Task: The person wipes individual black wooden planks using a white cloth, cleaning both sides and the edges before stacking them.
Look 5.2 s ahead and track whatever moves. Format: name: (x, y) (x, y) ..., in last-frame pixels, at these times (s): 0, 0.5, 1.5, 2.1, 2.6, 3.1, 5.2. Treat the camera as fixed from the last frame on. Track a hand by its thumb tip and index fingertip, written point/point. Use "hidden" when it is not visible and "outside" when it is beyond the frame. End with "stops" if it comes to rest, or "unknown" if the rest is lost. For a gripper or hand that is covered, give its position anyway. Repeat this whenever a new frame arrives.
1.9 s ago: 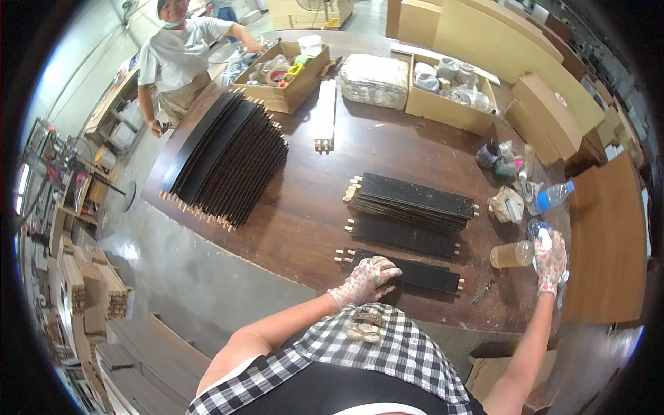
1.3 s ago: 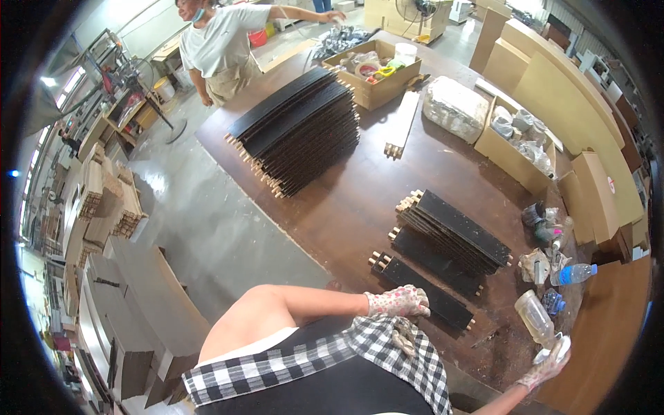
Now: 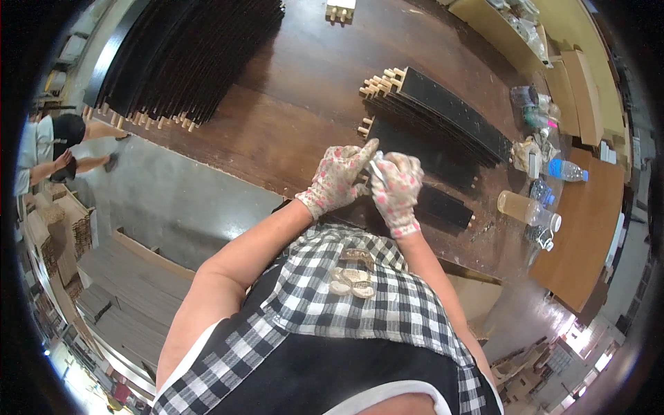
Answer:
white cloth: (378, 166) (420, 195) (485, 247) (438, 205) (377, 172) (376, 172) (532, 249)
black wooden plank with dowels: (420, 200) (414, 192) (412, 192) (403, 188) (414, 194) (417, 197) (373, 169)
left hand: (367, 187)/(376, 142) (356, 184)/(372, 141) (355, 187)/(363, 139) (403, 227)/(420, 219) (415, 229)/(434, 213) (422, 231)/(439, 212) (365, 192)/(385, 187)
right hand: (375, 169)/(376, 165) (420, 197)/(423, 197) (491, 242)/(493, 238) (441, 197)/(444, 193) (374, 171)/(377, 170) (375, 171)/(377, 165) (544, 239)/(545, 232)

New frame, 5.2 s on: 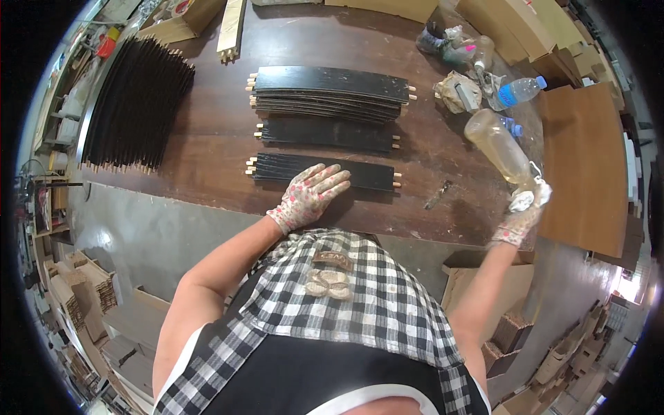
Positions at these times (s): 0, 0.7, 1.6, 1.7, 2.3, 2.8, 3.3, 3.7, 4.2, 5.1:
white cloth: (529, 196) (338, 172) (311, 167) (306, 168) (304, 173) (329, 173) (311, 181) (316, 179) (377, 171) (420, 185)
black wooden plank with dowels: (326, 170) (346, 175) (354, 176) (354, 176) (353, 175) (350, 175) (352, 174) (356, 175) (354, 179) (365, 181)
left hand: (326, 194)/(343, 183) (299, 186)/(284, 143) (306, 186)/(287, 141) (307, 187)/(288, 142) (306, 186)/(290, 141) (306, 187)/(290, 143) (309, 185)/(293, 142) (307, 189)/(292, 142) (305, 192)/(291, 145) (348, 194)/(357, 163)
right hand: (537, 180)/(537, 173) (339, 170)/(340, 161) (312, 168)/(313, 163) (309, 169)/(308, 162) (311, 177)/(309, 169) (327, 172)/(331, 167) (310, 189)/(310, 182) (313, 185)/(319, 179) (367, 172)/(378, 171) (423, 178)/(429, 181)

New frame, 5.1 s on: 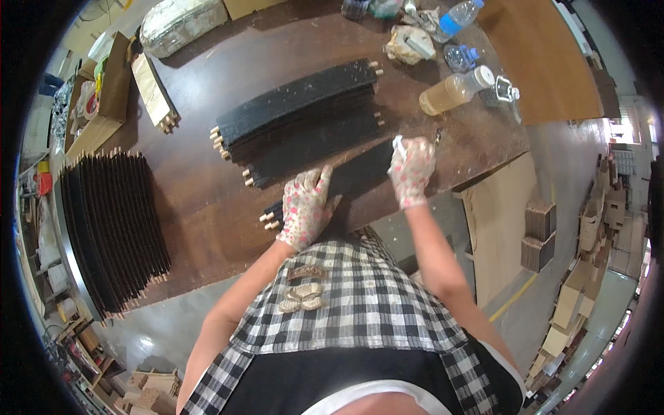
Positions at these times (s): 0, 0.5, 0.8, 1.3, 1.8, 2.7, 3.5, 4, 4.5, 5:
white cloth: (397, 153) (368, 164) (377, 168) (391, 159) (425, 160) (481, 77) (484, 92) (392, 156) (393, 141) (429, 148)
black wooden plank with dowels: (344, 178) (341, 183) (342, 185) (342, 184) (345, 185) (343, 181) (340, 182) (338, 186) (332, 188) (339, 182)
left hand: (335, 197)/(328, 166) (334, 206)/(328, 174) (332, 207)/(326, 174) (329, 206)/(325, 173) (342, 205)/(331, 173) (325, 204)/(319, 172) (329, 203)/(322, 172) (331, 203)/(318, 165) (304, 189)/(289, 158) (326, 201)/(317, 168)
right hand: (396, 145)/(404, 144) (366, 169)/(368, 166) (380, 166)/(381, 165) (394, 155)/(395, 155) (424, 146)/(425, 145) (473, 72)/(489, 60) (481, 82)/(495, 71) (390, 156)/(397, 155) (390, 137)/(391, 137) (430, 135)/(430, 131)

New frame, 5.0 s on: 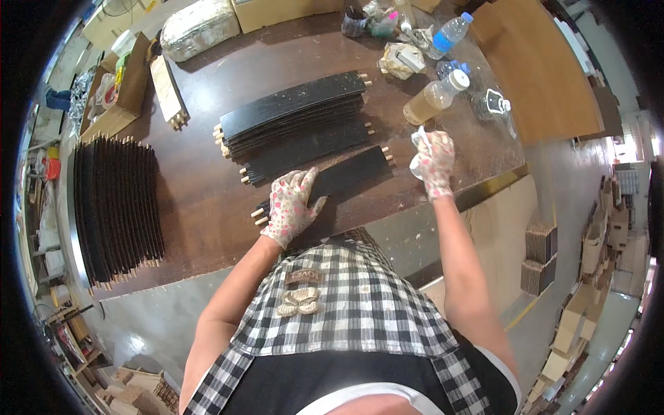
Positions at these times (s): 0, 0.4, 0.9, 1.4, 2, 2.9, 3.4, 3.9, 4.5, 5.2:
white cloth: (419, 151) (418, 171) (349, 162) (376, 167) (338, 182) (289, 196) (310, 192) (341, 166) (326, 172) (403, 158)
black wooden plank with dowels: (332, 179) (327, 177) (327, 186) (324, 184) (320, 188) (328, 183) (323, 186) (323, 188) (324, 188) (323, 179)
left hand: (320, 197)/(313, 165) (315, 200)/(323, 168) (315, 209)/(296, 165) (320, 206)/(303, 164) (303, 210)/(294, 170) (293, 218)/(260, 179) (294, 218)/(261, 179) (293, 218)/(261, 177) (284, 219)/(252, 180) (277, 220)/(258, 196)
right hand: (419, 139)/(420, 136) (423, 159)/(425, 158) (346, 169)/(352, 164) (369, 168)/(371, 169) (337, 182)/(338, 174) (290, 203)/(291, 193) (307, 195)/(307, 187) (340, 168)/(343, 169) (327, 170)/(330, 167) (400, 142)/(397, 139)

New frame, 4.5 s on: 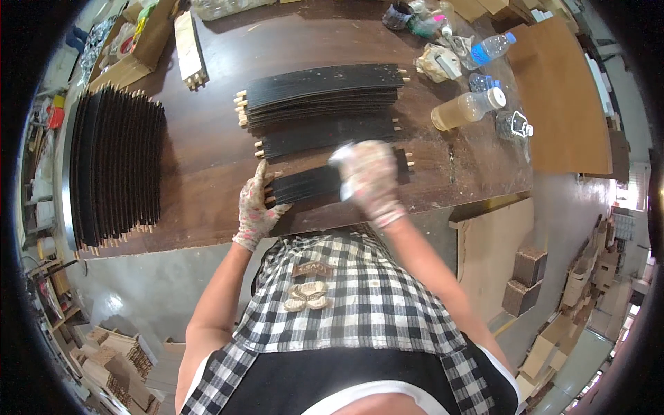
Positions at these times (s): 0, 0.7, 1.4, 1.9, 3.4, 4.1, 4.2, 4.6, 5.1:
white cloth: (343, 163) (422, 162) (281, 184) (295, 184) (309, 173) (315, 173) (289, 184) (407, 172) (282, 201)
black wooden plank with dowels: (338, 178) (340, 169) (338, 162) (354, 158) (347, 163) (341, 159) (363, 155) (321, 163) (226, 155)
left hand: (290, 203)/(264, 159) (284, 204)/(268, 176) (288, 195)/(283, 183) (300, 195)/(296, 184) (289, 195)/(289, 185) (296, 181)/(294, 169) (300, 182)/(299, 171) (251, 204)/(247, 191) (230, 216)/(197, 171)
right hand: (345, 161)/(349, 158) (422, 146)/(419, 142) (285, 197)/(282, 185) (299, 184)/(295, 177) (312, 179)/(306, 169) (333, 171)/(322, 158) (314, 185)/(301, 169) (411, 153)/(405, 140) (267, 156)/(260, 155)

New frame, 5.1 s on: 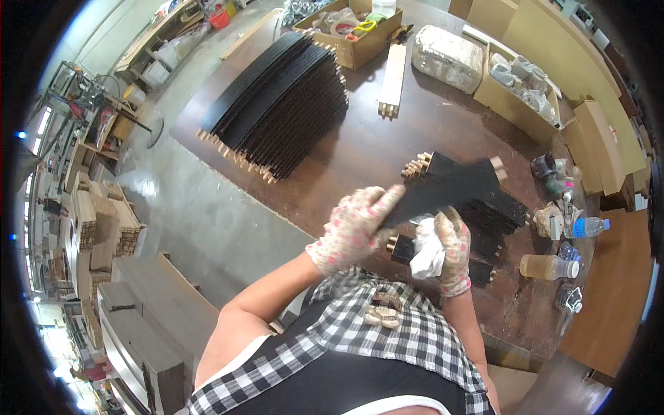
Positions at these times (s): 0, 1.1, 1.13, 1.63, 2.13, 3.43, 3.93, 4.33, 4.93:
white cloth: (426, 248) (414, 246) (406, 253) (458, 271) (399, 254) (476, 287) (474, 294) (483, 302) (471, 302)
black wooden plank with dowels: (427, 196) (264, 77) stops
black wooden plank with dowels: (442, 261) (454, 262) (454, 263) (444, 265) (445, 267) (449, 267) (462, 271) (464, 277) (464, 286)
left hand: (382, 230)/(394, 186) (402, 259)/(414, 225) (402, 257)/(412, 222) (394, 263)/(405, 218) (398, 259)/(411, 219) (384, 252)/(400, 231) (424, 269)/(445, 240) (416, 270)/(434, 246) (439, 293)/(465, 275)
right hand: (441, 215)/(433, 210) (429, 249)/(435, 239) (408, 248)/(413, 238) (458, 271)/(462, 264) (402, 262)/(400, 255) (487, 276)/(491, 273) (483, 281)/(488, 278) (494, 289)/(497, 285) (483, 293)/(486, 292)

